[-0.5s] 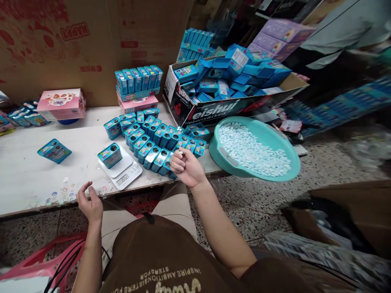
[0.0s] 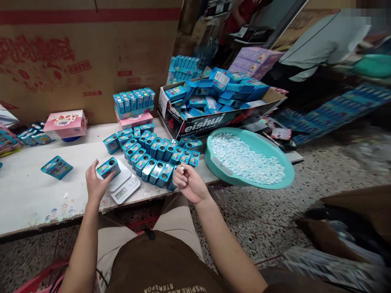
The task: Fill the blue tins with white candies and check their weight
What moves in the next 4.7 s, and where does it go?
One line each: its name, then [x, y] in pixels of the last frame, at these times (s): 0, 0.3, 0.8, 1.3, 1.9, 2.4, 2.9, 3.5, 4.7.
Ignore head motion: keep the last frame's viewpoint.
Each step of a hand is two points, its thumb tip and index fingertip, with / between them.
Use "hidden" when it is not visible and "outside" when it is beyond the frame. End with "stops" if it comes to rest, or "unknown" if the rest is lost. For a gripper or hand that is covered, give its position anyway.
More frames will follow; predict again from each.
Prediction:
blue candy tin: [108, 169] [108, 168] [147, 135] [237, 122] [257, 128] [260, 129] [258, 129] [165, 131] [113, 170]
handful of white candies: [181, 170] [171, 175] [181, 174] [249, 151] [256, 143] [262, 141] [267, 139] hidden [220, 202]
left hand: [114, 172]/[97, 160] [113, 171]/[104, 166] [149, 143]/[144, 127] [231, 123]/[243, 116] [246, 125]/[264, 120] [247, 127]/[266, 122] [246, 127]/[265, 123] [177, 138]/[161, 129] [104, 182]/[93, 172]
right hand: [180, 163]/[183, 173] [170, 172]/[172, 174] [180, 165]/[183, 168] [250, 146]/[254, 142] [257, 137]/[262, 135] [268, 134]/[269, 136] [267, 132]/[272, 134] [268, 147]/[276, 148] [217, 193]/[223, 197]

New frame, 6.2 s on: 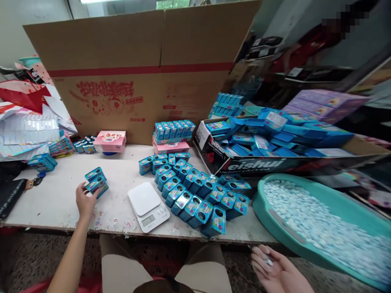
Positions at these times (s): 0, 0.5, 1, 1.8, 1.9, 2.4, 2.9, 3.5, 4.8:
blue candy tin: [145, 165] [145, 160] [135, 177] [142, 187] stops
handful of white candies: [269, 261] [299, 284] [286, 278] [276, 278] [272, 277] [260, 275] [173, 181] [150, 174] hidden
left hand: [99, 190]/[86, 183] [152, 164]/[143, 156] [139, 182]/[130, 173] [124, 202]/[117, 194] [121, 205]/[114, 198] [123, 208]/[120, 203] [121, 209]/[119, 204] [121, 213]/[119, 209] [166, 238]/[165, 232]
right hand: [261, 247]/[270, 254] [292, 266]/[301, 276] [281, 263]/[291, 271] [275, 268]/[283, 273] [268, 264]/[276, 270] [257, 262]/[267, 270] [175, 173]/[172, 173] [155, 162]/[145, 169] [171, 235]/[170, 230]

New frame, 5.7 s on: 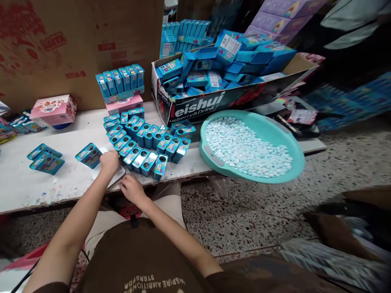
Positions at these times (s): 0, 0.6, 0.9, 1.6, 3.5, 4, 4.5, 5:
left hand: [116, 157]/[115, 157] [119, 161]/[115, 159] [90, 154]/[87, 154] [64, 183]/[67, 179] [75, 178]/[67, 163] [72, 190]/[68, 180] [76, 188]/[74, 180] [77, 186]/[75, 180]
right hand: [120, 185]/[119, 185] [127, 189]/[124, 189] [115, 172]/[115, 170] [87, 150]/[88, 151] unknown

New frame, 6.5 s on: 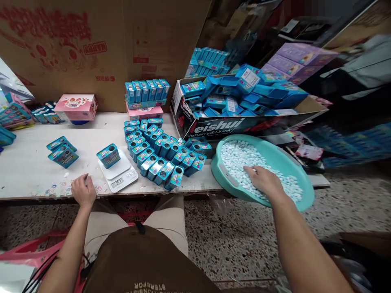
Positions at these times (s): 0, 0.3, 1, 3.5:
left hand: [89, 178]/[89, 175] [89, 179]/[89, 175] [90, 180]/[91, 177] [161, 164]/[158, 153]

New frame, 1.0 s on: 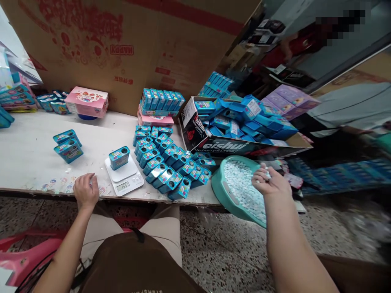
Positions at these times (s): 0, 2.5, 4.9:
blue candy tin: [181, 189] [181, 189] [120, 158]
left hand: [95, 178]/[94, 175] [176, 173]/[173, 161] [121, 170]/[110, 152]
right hand: [264, 168]/[268, 165] [274, 186]/[266, 186] unknown

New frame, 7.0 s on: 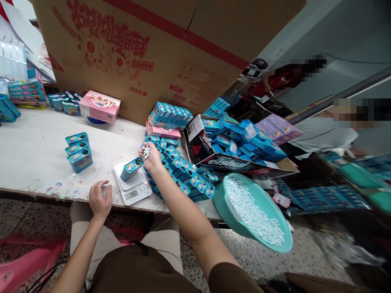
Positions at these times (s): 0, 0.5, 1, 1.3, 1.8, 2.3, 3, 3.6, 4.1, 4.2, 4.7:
left hand: [109, 187]/[108, 182] [109, 186]/[107, 181] [109, 186]/[107, 182] [110, 186]/[108, 181] [110, 186]/[108, 182] [109, 186]/[108, 182] [110, 186]/[108, 182] [109, 185]/[108, 182] [110, 182]/[109, 179] [110, 183]/[109, 179] [114, 188]/[115, 177]
right hand: [148, 142]/[146, 144] [145, 141]/[143, 145] [146, 143]/[145, 145] [148, 143]/[146, 144] [147, 143]/[146, 145] [143, 146]/[140, 148] [141, 146]/[139, 149] [191, 153]/[186, 155] [252, 199]/[248, 202] [252, 194]/[246, 195] [226, 175]/[224, 173]

